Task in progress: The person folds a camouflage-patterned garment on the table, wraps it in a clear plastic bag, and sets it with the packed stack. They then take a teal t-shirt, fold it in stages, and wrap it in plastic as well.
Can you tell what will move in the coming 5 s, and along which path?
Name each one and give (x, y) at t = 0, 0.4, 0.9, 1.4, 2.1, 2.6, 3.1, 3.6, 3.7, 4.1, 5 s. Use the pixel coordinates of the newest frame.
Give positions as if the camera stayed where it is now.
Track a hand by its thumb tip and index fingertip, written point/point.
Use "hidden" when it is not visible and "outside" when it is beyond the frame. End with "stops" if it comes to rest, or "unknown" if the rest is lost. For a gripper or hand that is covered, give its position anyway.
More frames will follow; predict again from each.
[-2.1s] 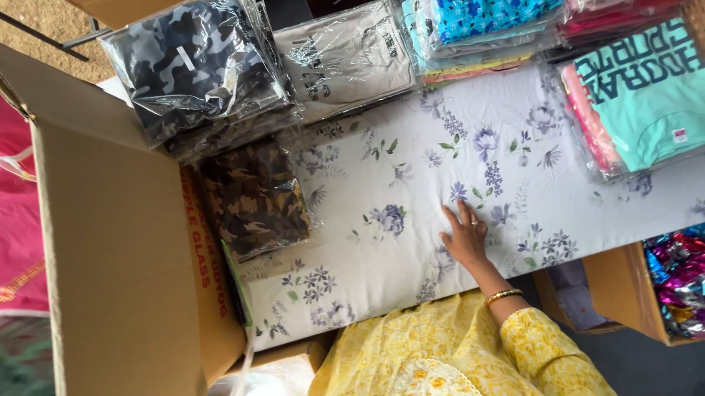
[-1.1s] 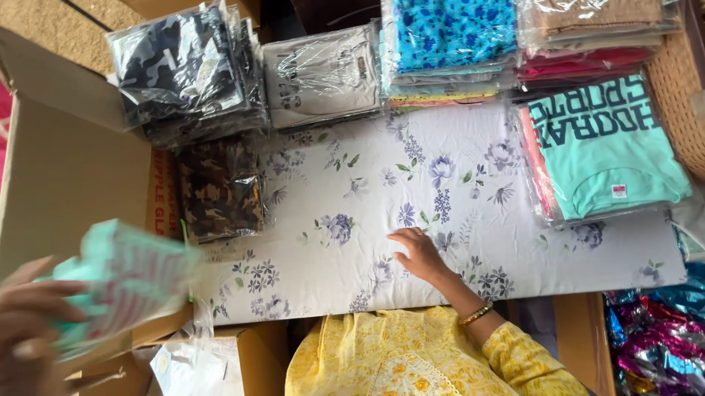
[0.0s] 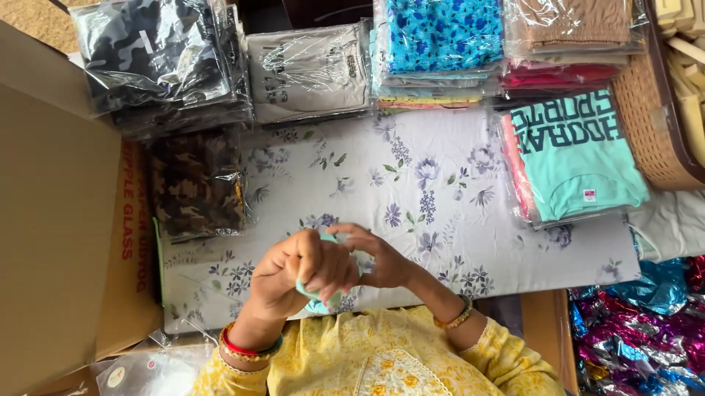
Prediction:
teal printed t-shirt: (325, 275) (346, 252) (381, 236) (385, 207) (432, 213) (458, 232) (410, 149) (380, 161) (378, 175) (376, 208) (363, 188)
left hand: (288, 259)/(304, 276) (333, 273)/(348, 227) (386, 228)/(380, 209) (281, 228)/(285, 218) (274, 230)/(286, 217) (385, 272)/(386, 255) (264, 121)/(273, 109) (252, 224)/(260, 215) (261, 247)/(270, 235) (266, 284)/(276, 277) (282, 243)/(257, 234)
right hand: (335, 288)/(330, 253) (385, 249)/(387, 234) (385, 252)/(382, 230) (487, 196)/(495, 178) (575, 174)/(587, 173) (597, 195)/(594, 192) (577, 55)/(596, 47) (541, 218)/(537, 209) (518, 237)/(513, 229) (518, 277)/(505, 267) (479, 223)/(489, 201)

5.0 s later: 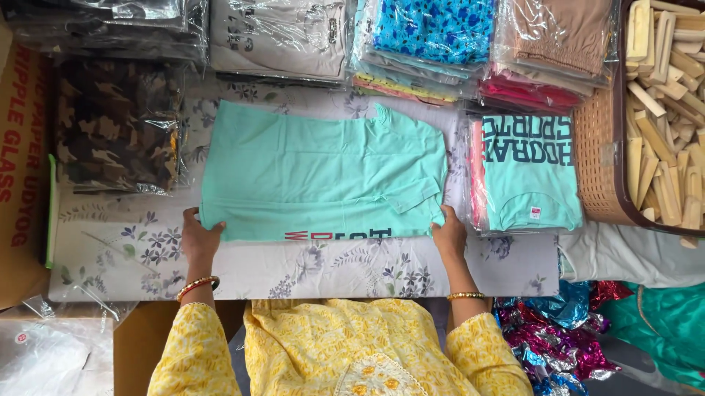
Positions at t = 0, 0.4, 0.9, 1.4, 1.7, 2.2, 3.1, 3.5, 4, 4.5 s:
teal printed t-shirt: (325, 174) (330, 184) (319, 177) (328, 181) (328, 177) (327, 179) (327, 195) (329, 199) (334, 194) (337, 189)
left hand: (224, 222)/(194, 208) (239, 222)/(224, 205) (263, 223)/(259, 198) (330, 199)/(327, 171) (250, 150)/(230, 126) (218, 134)/(222, 124) (207, 170)/(214, 167) (211, 174)/(218, 169) (227, 152)/(224, 148) (331, 198)/(333, 170)
right hand: (432, 224)/(445, 204) (422, 222)/(425, 198) (403, 202)/(412, 181) (353, 185)/(355, 159) (423, 135)/(433, 119) (421, 132)/(422, 127) (440, 175)/(439, 165) (443, 185)/(433, 178) (440, 147)/(443, 146) (356, 180)/(360, 153)

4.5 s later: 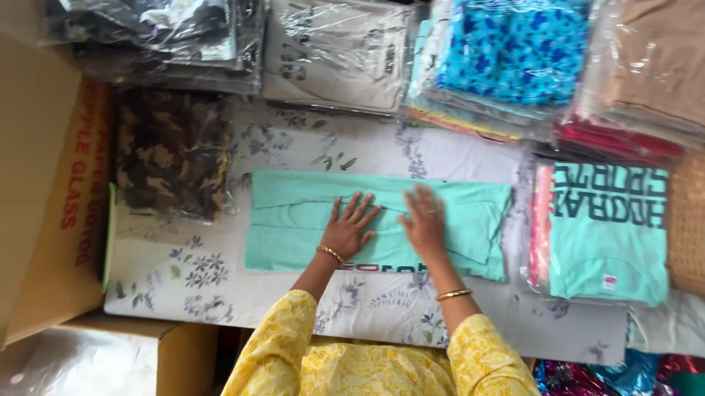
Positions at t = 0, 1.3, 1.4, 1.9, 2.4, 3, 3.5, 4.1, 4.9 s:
teal printed t-shirt: (377, 225) (364, 224) (366, 224) (365, 225) (370, 223) (369, 221) (375, 224) (377, 231) (407, 234)
left hand: (370, 234)/(375, 206) (264, 196)/(266, 194) (263, 198)/(266, 197) (263, 208)/(267, 205) (367, 221)/(368, 194) (272, 196)/(255, 172) (265, 211)/(235, 202) (261, 207)/(248, 202) (357, 225)/(356, 211)
right hand: (398, 218)/(406, 191) (464, 249)/(463, 240) (466, 252)/(463, 240) (482, 254)/(476, 247) (418, 206)/(426, 184) (449, 207)/(468, 186) (450, 216)/(472, 192) (447, 243)/(468, 225) (451, 246)/(468, 228)

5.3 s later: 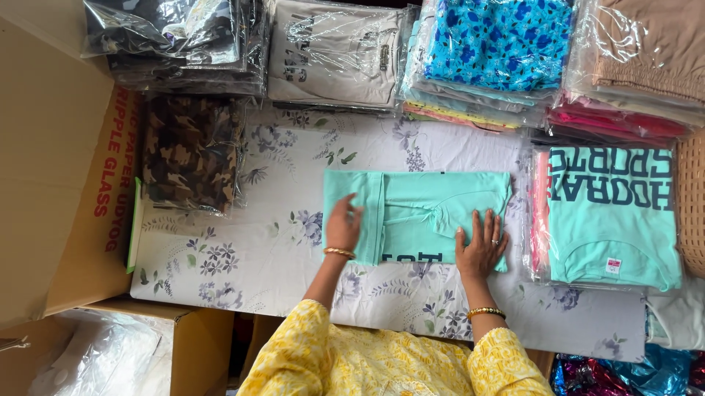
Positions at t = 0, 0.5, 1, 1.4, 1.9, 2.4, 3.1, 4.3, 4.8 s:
teal printed t-shirt: (416, 218) (413, 220) (461, 211) (458, 216) (460, 219) (476, 206) (397, 222) (402, 205) (398, 212)
left hand: (361, 209)/(354, 195) (336, 214)/(325, 209) (464, 218)/(443, 190) (467, 192)/(473, 186) (493, 179)/(498, 180) (487, 175)/(514, 151) (353, 210)/(353, 197) (354, 239)/(348, 232) (353, 246)/(347, 244)
right hand: (459, 229)/(476, 212) (455, 232)/(471, 214) (473, 243)/(475, 231) (486, 248)/(498, 239) (499, 254)/(507, 247) (504, 245)/(516, 240) (445, 238)/(445, 227) (438, 253)/(446, 246) (435, 252)/(441, 243)

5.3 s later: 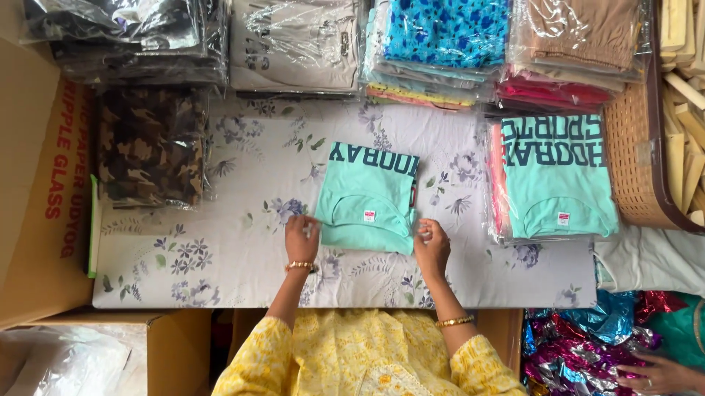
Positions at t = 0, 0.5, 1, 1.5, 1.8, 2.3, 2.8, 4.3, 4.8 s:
left hand: (317, 226)/(314, 222) (323, 219)/(318, 203) (335, 182)/(335, 172) (346, 170)/(344, 152) (365, 183)/(363, 160) (368, 178)/(361, 149) (319, 271)/(318, 246) (402, 260)/(408, 253) (405, 271)/(413, 254)
right hand: (417, 236)/(421, 221) (412, 226)/(420, 216) (414, 185)/(423, 176) (394, 179)/(399, 165) (384, 185)/(392, 162) (390, 178)/(401, 153) (411, 285)/(410, 275) (418, 221)/(420, 220) (416, 211)/(419, 208)

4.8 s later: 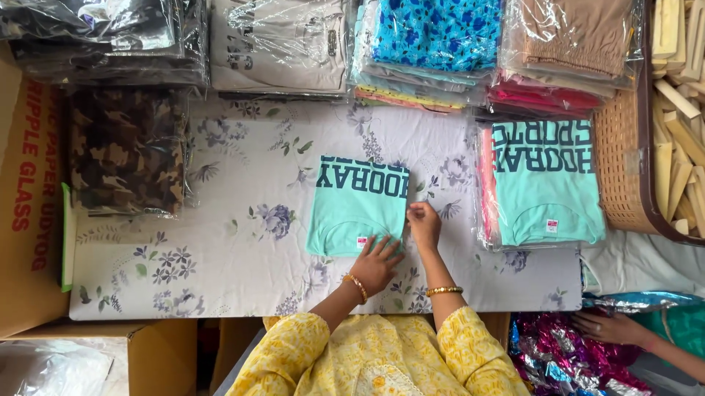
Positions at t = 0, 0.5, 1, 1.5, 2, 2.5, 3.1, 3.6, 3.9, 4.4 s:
teal printed t-shirt: (358, 207) (363, 207) (369, 206) (369, 199) (363, 211) (376, 178) (369, 175) (373, 183) (372, 181) (366, 188)
clear plastic bag: hidden hidden hidden hidden hidden hidden hidden hidden (84, 386) (162, 303)
left hand: (394, 273)/(402, 256) (377, 242)/(387, 221) (357, 181)/(355, 153) (341, 232)/(340, 202) (325, 232)/(311, 214) (332, 176)/(331, 162) (138, 323)/(125, 315) (171, 395)/(176, 390) outside (266, 304)/(262, 299)
right hand: (405, 212)/(408, 209) (387, 183)/(403, 160) (383, 182)/(395, 156) (388, 225)/(400, 196) (398, 236)/(413, 224) (419, 181)/(417, 171) (416, 227)/(423, 216) (420, 226)/(426, 215) (421, 226)/(428, 213) (391, 211)/(396, 197)

